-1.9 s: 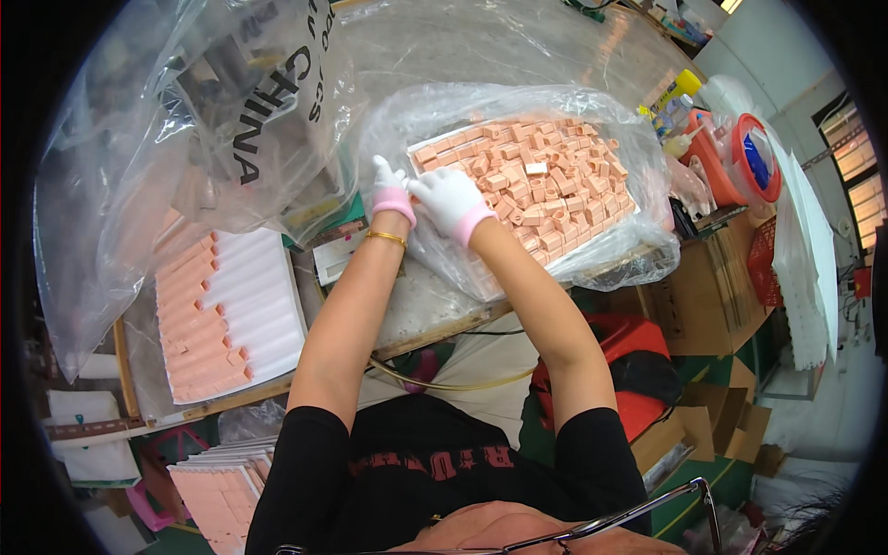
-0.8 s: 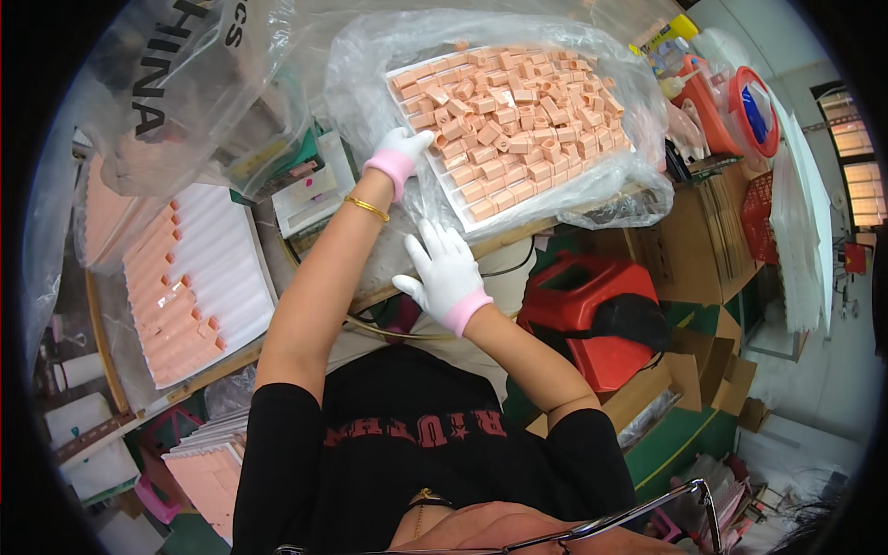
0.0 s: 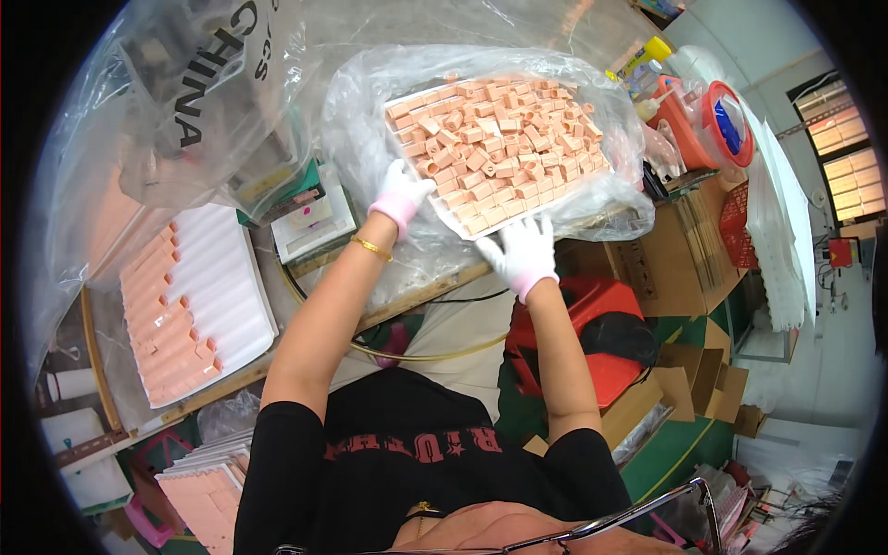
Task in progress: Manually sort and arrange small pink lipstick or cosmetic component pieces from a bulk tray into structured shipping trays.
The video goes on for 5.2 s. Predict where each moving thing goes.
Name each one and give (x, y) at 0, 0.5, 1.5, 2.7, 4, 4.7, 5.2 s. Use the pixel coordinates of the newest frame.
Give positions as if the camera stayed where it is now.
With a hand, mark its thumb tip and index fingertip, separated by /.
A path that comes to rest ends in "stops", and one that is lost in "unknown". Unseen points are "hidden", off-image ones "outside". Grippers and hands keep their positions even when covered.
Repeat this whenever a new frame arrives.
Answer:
white tray heaped with pink pieces: (497, 153) (501, 149) (479, 168) (491, 167) (419, 174) stops
clear plastic tray bag: (619, 178) (622, 178) (608, 198) (615, 171) (548, 205) stops
pink lipstick piece: hidden hidden hidden hidden hidden (262, 241) (336, 255)
left hand: (427, 182)/(407, 163) (415, 174)/(390, 149) (410, 138)/(368, 130) (431, 311)/(424, 275) (191, 276)/(185, 258) (261, 256)/(257, 230) (345, 270)/(343, 238)
right hand: (480, 240)/(498, 214) (431, 200)/(437, 196) (382, 231)/(389, 233) (576, 236)/(583, 211) (508, 190)/(511, 159) (427, 189)/(435, 152) (346, 259)/(338, 238)

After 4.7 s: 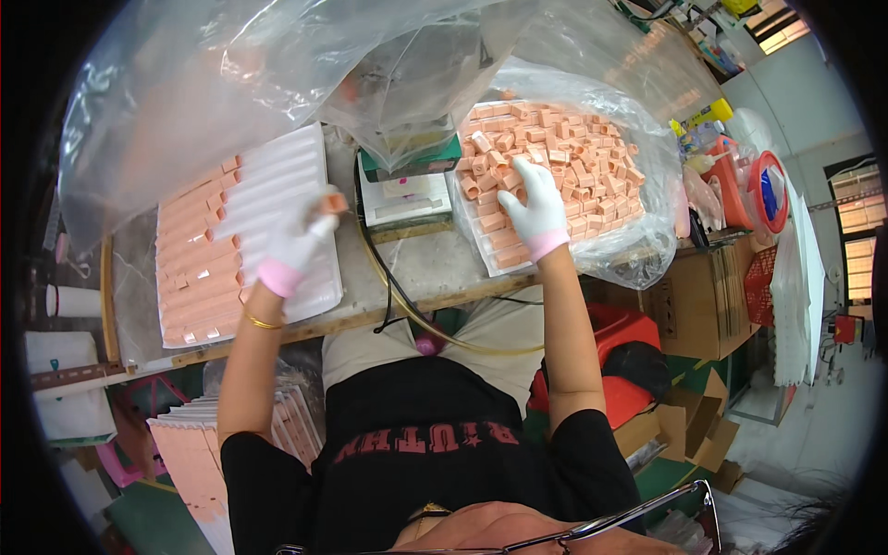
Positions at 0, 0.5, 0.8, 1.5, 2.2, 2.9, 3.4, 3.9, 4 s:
pink lipstick piece: (333, 204) (407, 234) hidden hidden hidden hidden hidden hidden hidden
pink lipstick piece: hidden (414, 231) (428, 218) hidden hidden hidden hidden hidden hidden
pink lipstick piece: hidden hidden hidden (212, 217) (394, 230) (394, 183) (394, 183) hidden hidden
pink lipstick piece: hidden hidden hidden hidden (411, 229) (439, 183) hidden hidden hidden
pink lipstick piece: hidden hidden hidden hidden (413, 247) (421, 244) (419, 247) (409, 226) (412, 232)
pink lipstick piece: hidden hidden hidden hidden hidden hidden (213, 197) (394, 238) (398, 236)
left hand: (329, 218)/(329, 192) (415, 250)/(416, 219) (389, 241)/(388, 198) (210, 222)/(211, 207) (400, 240)/(402, 214) (328, 215)/(318, 187) (214, 202)/(214, 186) (390, 248)/(397, 230) (397, 248)/(403, 228)
right hand: (503, 191)/(519, 159) (426, 240)/(424, 217) (419, 233)/(430, 207) (517, 186)/(507, 159) (424, 242)/(416, 219) (424, 197)/(437, 183) (427, 241)/(417, 225) (409, 237)/(406, 206) (413, 241)/(411, 205)

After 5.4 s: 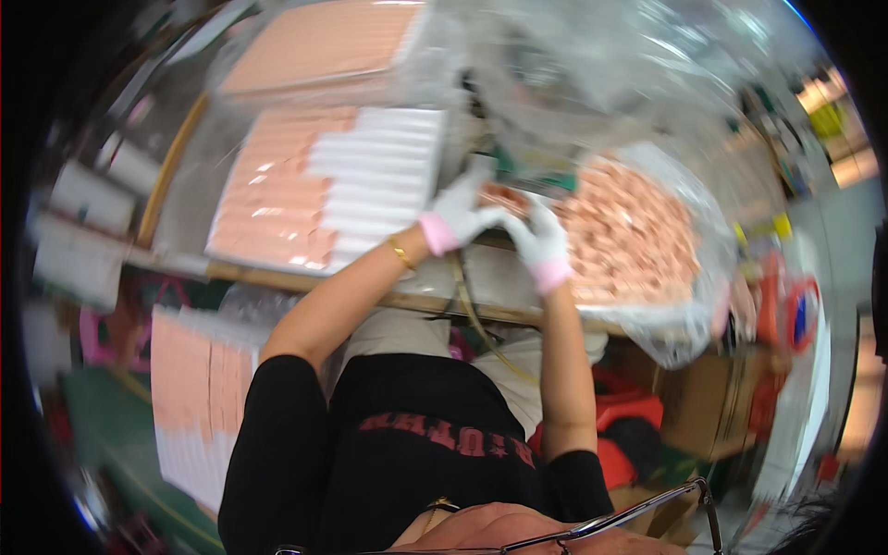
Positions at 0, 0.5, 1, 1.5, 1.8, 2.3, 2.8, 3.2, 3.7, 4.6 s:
pink lipstick piece: (493, 194) (269, 282) (171, 405) hidden hidden hidden hidden hidden hidden hidden
pink lipstick piece: hidden hidden hidden hidden hidden hidden hidden hidden (336, 171) (505, 212)
pink lipstick piece: hidden hidden hidden hidden hidden hidden hidden hidden (621, 233) (528, 211)
left hand: (509, 217)/(508, 185) (281, 300)/(273, 277) (170, 406)/(167, 405) (194, 416)/(174, 405) (170, 428)/(169, 403) (185, 424)/(173, 415) (218, 393)/(192, 382) (309, 207)/(300, 182) (332, 178)/(340, 166) (505, 224)/(507, 204)
right hand: (509, 219)/(519, 203) (424, 290)/(411, 252) (399, 290)/(387, 259) (401, 295)/(388, 265) (406, 297)/(394, 267) (405, 298)/(395, 268) (417, 300)/(409, 270) (479, 298)/(476, 272) (612, 230)/(620, 216) (537, 215)/(539, 200)

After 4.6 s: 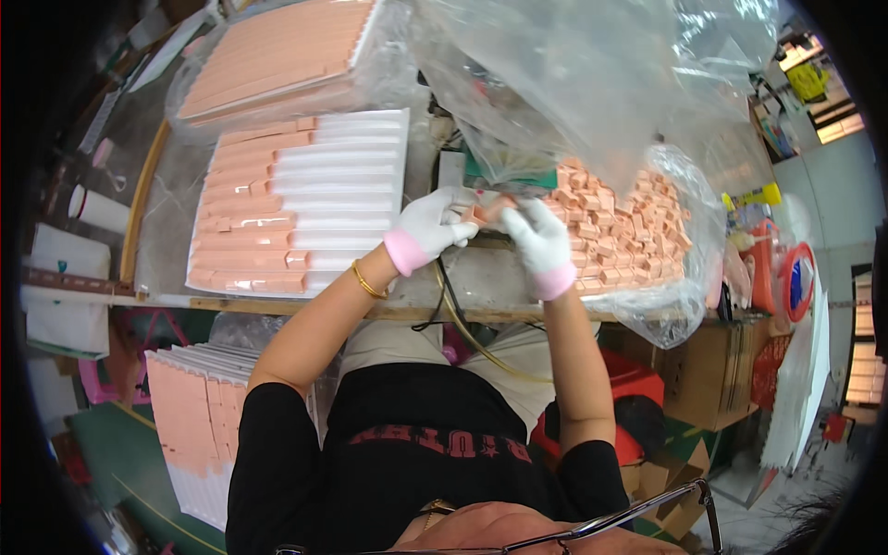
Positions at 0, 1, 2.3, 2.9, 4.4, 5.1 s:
pink lipstick piece: hidden hidden (308, 150) (449, 236) hidden hidden
pink lipstick piece: hidden hidden hidden hidden (456, 214) (484, 200)
pink lipstick piece: hidden hidden hidden hidden (563, 218) (498, 227)
left hand: (474, 227)/(474, 203) (313, 140)/(320, 124) (302, 154)/(310, 142) (441, 248)/(460, 224) (458, 228)/(463, 198) (456, 233)/(468, 198)
right hand: (507, 213)/(507, 196) (563, 199)/(579, 198) (492, 243)/(499, 219) (483, 247)/(487, 217) (562, 226)/(564, 214) (495, 243)/(505, 223)

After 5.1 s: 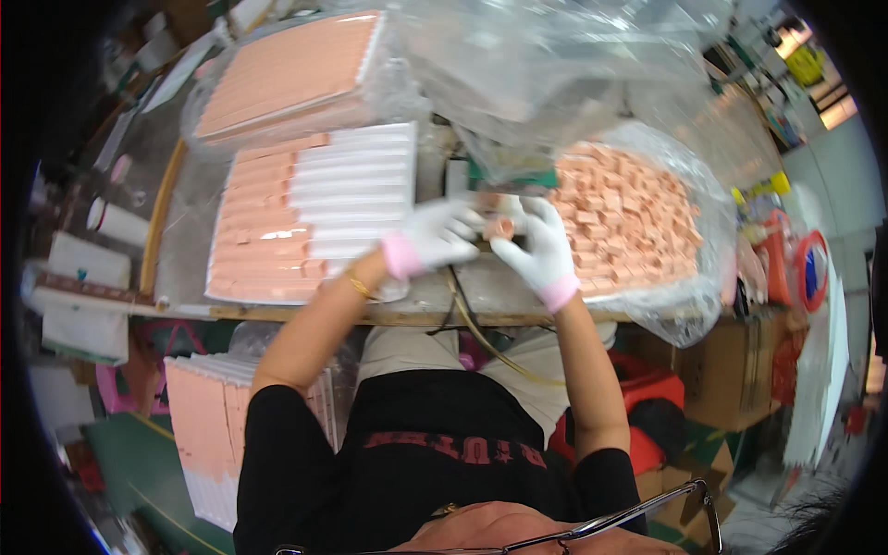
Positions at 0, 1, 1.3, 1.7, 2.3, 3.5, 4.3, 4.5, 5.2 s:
pink lipstick piece: hidden (467, 221) (491, 244) hidden hidden hidden hidden hidden hidden
pink lipstick piece: hidden (534, 218) (509, 245) (516, 200) (493, 192) (411, 217) (410, 222) (412, 228) (220, 454)
left hand: (461, 236)/(471, 201) (472, 235)/(472, 208) (489, 257)/(498, 224) (459, 205)/(449, 169) (468, 191)/(454, 159) (247, 446)/(222, 429) (247, 481)/(225, 474) (250, 471)/(223, 473) (234, 446)/(222, 442)
right hand: (500, 244)/(509, 223) (549, 235)/(548, 214) (509, 259)/(506, 231) (517, 215)/(528, 202) (496, 207)/(505, 197) (410, 238)/(403, 212) (410, 241)/(404, 215) (411, 246)/(405, 225) (322, 397)/(297, 372)

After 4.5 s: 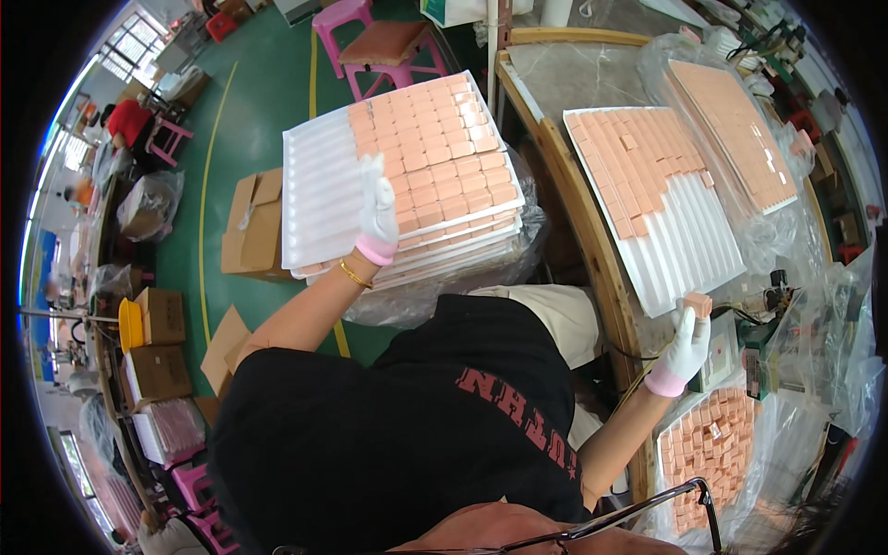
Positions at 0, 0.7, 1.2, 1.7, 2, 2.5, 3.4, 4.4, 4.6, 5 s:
pink lipstick piece: (698, 305) (406, 155) (363, 166) hidden hidden hidden hidden hidden hidden hidden
left hand: (414, 197)/(393, 162) (427, 171)/(419, 154) (355, 134)/(362, 122) (355, 161)/(368, 142) (359, 149)/(363, 134) (334, 87)/(341, 85) (698, 175)/(700, 173) (709, 361)/(707, 377) (705, 361)/(704, 376) (677, 349)/(686, 340)
right hand: (689, 310)/(695, 297) (554, 270)/(569, 238) (584, 273)/(597, 248) (590, 276)/(603, 253) (592, 278)/(603, 256) (601, 288)/(612, 268) (695, 425)/(707, 423) (699, 385)/(718, 380) (695, 374)/(712, 374) (711, 362)/(725, 365)

